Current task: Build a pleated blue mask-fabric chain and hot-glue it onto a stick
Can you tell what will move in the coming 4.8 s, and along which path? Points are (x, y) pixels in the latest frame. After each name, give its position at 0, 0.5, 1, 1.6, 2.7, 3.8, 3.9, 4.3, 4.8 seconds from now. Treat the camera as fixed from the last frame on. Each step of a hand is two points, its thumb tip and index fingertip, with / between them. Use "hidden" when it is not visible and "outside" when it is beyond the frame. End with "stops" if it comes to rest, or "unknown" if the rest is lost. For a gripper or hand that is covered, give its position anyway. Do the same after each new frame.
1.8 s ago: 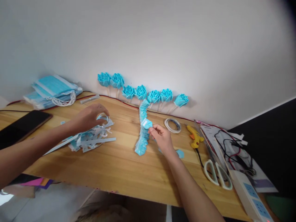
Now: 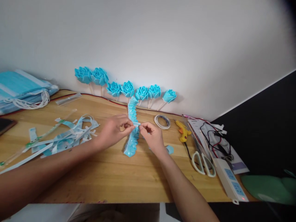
folded blue fabric petal: (136, 125) (136, 125) (136, 125) (136, 126) (136, 126) (136, 122) (137, 120) (137, 112) (136, 98)
small white tape backing strip: hidden hidden hidden hidden hidden (138, 117) (139, 115) (137, 108) (136, 98)
left hand: (134, 126)/(131, 129) (133, 125)/(129, 125) (132, 126)/(134, 127) (131, 127)/(132, 130) (132, 127)/(133, 130) (133, 118)/(132, 124) (133, 118)/(132, 122) (132, 110)/(129, 113) (134, 101)/(132, 107)
right hand: (140, 127)/(139, 130) (139, 128)/(138, 131) (139, 128)/(137, 131) (137, 129)/(135, 132) (138, 130)/(135, 132) (138, 120)/(139, 124) (139, 118)/(140, 121) (144, 108)/(140, 108) (140, 103)/(135, 104)

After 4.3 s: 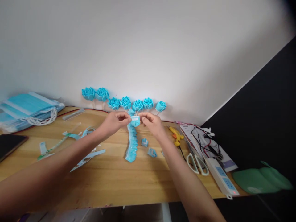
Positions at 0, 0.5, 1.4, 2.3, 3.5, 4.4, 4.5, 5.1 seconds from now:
folded blue fabric petal: (136, 121) (134, 110) (133, 111) (134, 116) (134, 116) (134, 114) (134, 113) (140, 119)
small white tape backing strip: (136, 118) (134, 110) (134, 110) hidden hidden (139, 112) (141, 109) hidden
left hand: (132, 120)/(129, 123) (133, 113)/(131, 117) (131, 114)/(131, 117) (132, 116)/(132, 119) (132, 117)/(131, 120) (131, 114)/(129, 117) (130, 113)/(129, 116) (135, 119)/(134, 122)
right hand: (141, 118)/(138, 118) (137, 114)/(134, 115) (137, 114)/(134, 114) (136, 116)/(134, 118) (137, 117)/(134, 120) (142, 112)/(139, 113) (146, 110)/(143, 112) unknown

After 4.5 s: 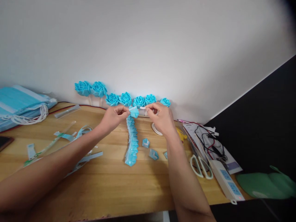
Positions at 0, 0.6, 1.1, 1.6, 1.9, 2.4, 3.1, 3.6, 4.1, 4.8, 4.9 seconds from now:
folded blue fabric petal: (134, 112) (141, 119) (142, 118) (141, 114) (140, 111) (140, 113) (138, 116) (154, 135) (158, 157) (156, 176) (156, 177)
left hand: (130, 112)/(128, 115) (135, 119)/(135, 122) (137, 117)/(135, 120) unknown

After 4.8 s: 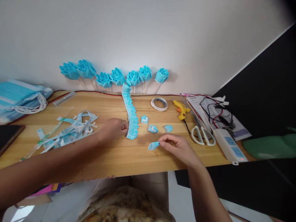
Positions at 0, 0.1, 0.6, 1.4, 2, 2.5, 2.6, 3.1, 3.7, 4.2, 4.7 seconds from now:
pleated blue fabric chain: (130, 111) (131, 111) (129, 105) (128, 105) stops
folded blue fabric petal: (154, 146) (153, 146) (162, 130) (159, 122) (145, 125) (134, 127) (132, 126) (130, 123) stops
left hand: (126, 130)/(123, 133) (126, 129)/(124, 131) (134, 118)/(128, 118) (134, 114)/(134, 110) (133, 121)/(132, 107) (130, 115)/(125, 98) (130, 114)/(124, 98) (130, 113)/(124, 97) (129, 111)/(124, 98) (131, 117)/(125, 97) (133, 117)/(127, 98)
right hand: (159, 142)/(159, 146) (159, 142)/(159, 146) (172, 127)/(171, 131) (163, 120)/(162, 122) unknown

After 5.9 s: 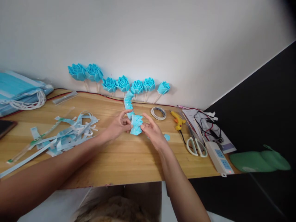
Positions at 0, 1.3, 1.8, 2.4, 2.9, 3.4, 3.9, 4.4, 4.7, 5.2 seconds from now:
pleated blue fabric chain: (132, 113) (136, 117) stops
folded blue fabric petal: (136, 130) (134, 144) stops
folded blue fabric petal: (167, 138) (167, 138) (160, 125) (145, 93) (146, 96) (145, 93) (144, 92) (143, 89) (143, 91) (145, 91)
left hand: (136, 126)/(133, 111) (130, 124)/(133, 119) (133, 120)/(134, 119) (147, 96)/(142, 102) (145, 98)/(139, 102) (143, 97)/(136, 104) (143, 94)/(137, 103) (141, 97)/(141, 100) stops
right hand: (140, 126)/(141, 114) (171, 136)/(167, 131) (164, 125)/(162, 124) (149, 98)/(146, 99) (147, 95)/(145, 96) (152, 89)/(146, 97) (148, 97)/(148, 102) (147, 95)/(146, 100) (145, 97)/(144, 101) (145, 98)/(142, 101)

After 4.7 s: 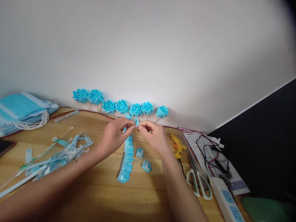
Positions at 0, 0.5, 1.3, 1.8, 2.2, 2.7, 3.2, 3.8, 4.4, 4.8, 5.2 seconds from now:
left hand: (133, 126)/(135, 128) (133, 127)/(136, 129) (133, 127)/(133, 130) (132, 119)/(134, 121) (137, 127)/(135, 129) (135, 128)/(129, 132) (132, 122)/(130, 123) (134, 126)/(135, 127) (133, 128)/(134, 130) (133, 128)/(134, 130) (127, 122)/(126, 126)

